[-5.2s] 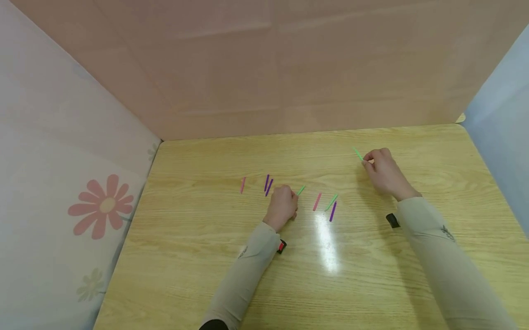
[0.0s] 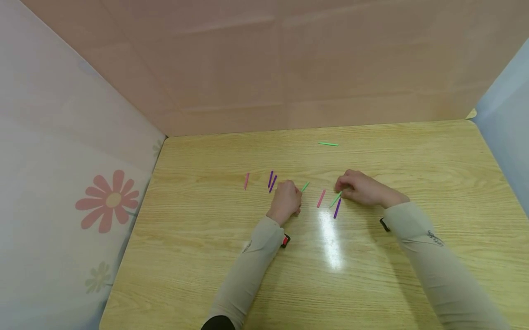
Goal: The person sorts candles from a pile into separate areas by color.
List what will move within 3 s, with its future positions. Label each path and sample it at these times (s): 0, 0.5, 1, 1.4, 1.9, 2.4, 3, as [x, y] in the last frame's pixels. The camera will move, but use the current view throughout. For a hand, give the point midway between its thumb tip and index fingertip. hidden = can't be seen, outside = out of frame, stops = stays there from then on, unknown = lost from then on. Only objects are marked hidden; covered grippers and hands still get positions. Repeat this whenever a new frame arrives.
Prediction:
green candle: [336, 199] [336, 200] [333, 197] [333, 195] [332, 180] [337, 168] [340, 158]
right hand: [345, 195] [346, 196] [347, 195] [347, 192] [349, 180] [351, 170] [356, 161]

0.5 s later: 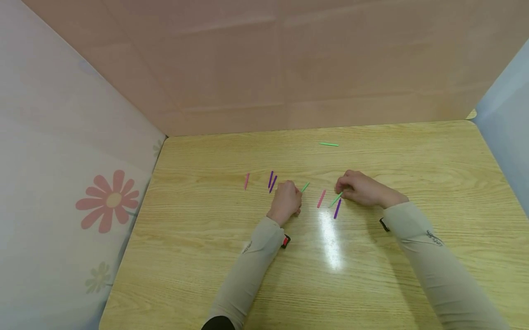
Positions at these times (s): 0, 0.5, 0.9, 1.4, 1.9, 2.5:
green candle: [336, 200] [333, 197] [334, 196] [333, 180] [337, 168] [341, 159]
right hand: [346, 197] [347, 196] [347, 192] [349, 180] [352, 170] [357, 161]

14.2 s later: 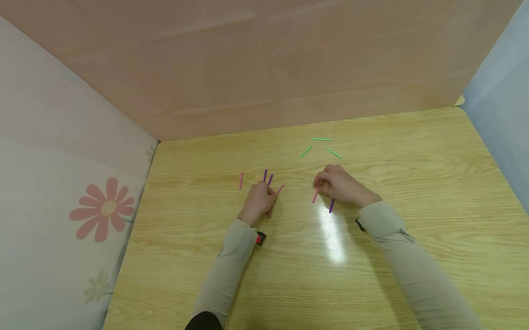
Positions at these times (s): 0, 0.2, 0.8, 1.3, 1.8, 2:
pink candle: [316, 194] [315, 194] [314, 193] [313, 193] [322, 179] [330, 174]
right hand: [322, 191] [322, 192] [325, 194] [324, 195] [335, 181] [345, 177]

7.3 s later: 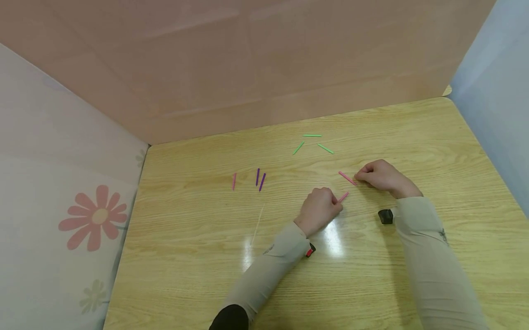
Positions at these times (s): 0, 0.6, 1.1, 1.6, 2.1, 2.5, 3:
left hand: [344, 212] [342, 213] [341, 213] [340, 212] [342, 213] [326, 203] [253, 185]

